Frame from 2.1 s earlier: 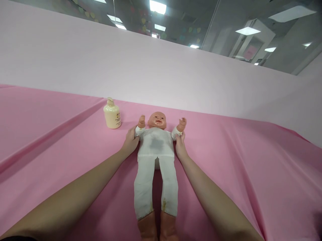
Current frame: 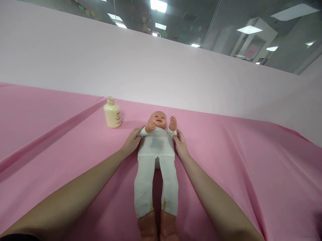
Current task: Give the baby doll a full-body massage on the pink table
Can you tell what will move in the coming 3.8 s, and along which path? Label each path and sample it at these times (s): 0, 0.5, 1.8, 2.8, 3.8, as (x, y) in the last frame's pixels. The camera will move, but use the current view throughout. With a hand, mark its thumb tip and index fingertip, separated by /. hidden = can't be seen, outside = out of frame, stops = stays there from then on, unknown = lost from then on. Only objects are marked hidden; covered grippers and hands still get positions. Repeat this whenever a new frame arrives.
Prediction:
left hand: (140, 137)/(145, 126) (139, 132)/(136, 130) (142, 136)/(141, 128) stops

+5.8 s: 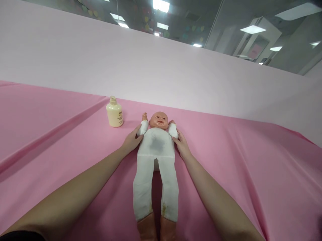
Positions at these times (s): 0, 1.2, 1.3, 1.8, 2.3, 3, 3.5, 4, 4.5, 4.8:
left hand: (143, 135)/(141, 124) (140, 138)/(140, 134) (140, 138)/(140, 134) (141, 132)/(138, 128) (141, 131)/(137, 128) (142, 133)/(141, 131) (141, 136)/(140, 130) (142, 137)/(141, 133) (142, 132)/(142, 129) (142, 131)/(142, 130)

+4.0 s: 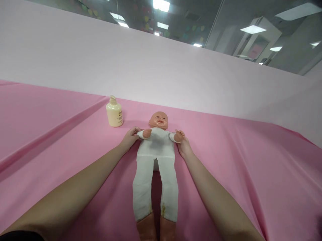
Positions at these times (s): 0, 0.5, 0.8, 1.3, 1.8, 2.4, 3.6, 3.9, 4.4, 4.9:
left hand: (141, 137)/(141, 133) (142, 132)/(142, 129) (142, 131)/(141, 130) (141, 132)/(142, 132) (140, 137)/(143, 133) (141, 132)/(141, 131) (136, 135)/(137, 131) (135, 133)/(136, 131) (130, 125)/(133, 126) (128, 124)/(134, 125)
right hand: (177, 136)/(177, 134) (176, 136)/(176, 133) (176, 135)/(174, 133) (175, 137)/(174, 133) (176, 138)/(176, 136) (176, 135)/(174, 132) (180, 135)/(179, 132) (183, 134)/(181, 133) (181, 136)/(176, 135) (180, 150)/(173, 154)

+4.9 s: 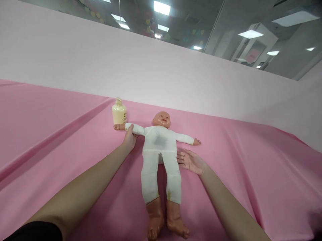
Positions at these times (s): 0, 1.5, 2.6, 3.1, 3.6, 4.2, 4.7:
left hand: (132, 125)/(138, 125) (152, 141)/(155, 134) (149, 142)/(156, 137) unknown

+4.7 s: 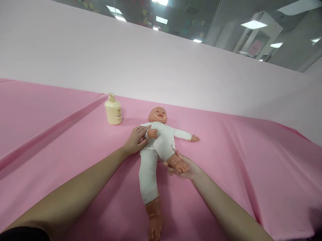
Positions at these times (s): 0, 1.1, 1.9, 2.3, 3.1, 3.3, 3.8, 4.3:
left hand: (148, 138)/(152, 127) (146, 134)/(153, 131) (146, 133)/(146, 125) (152, 142)/(153, 131) (149, 135)/(150, 127) (148, 134)/(151, 127) (146, 132)/(151, 127) (144, 132)/(151, 127)
right hand: (176, 150)/(164, 158) (181, 145)/(176, 156) (186, 176)/(171, 182) (180, 150)/(170, 160) (184, 163)/(170, 173) (182, 148)/(173, 159) (182, 144)/(176, 158) (191, 173)/(174, 181)

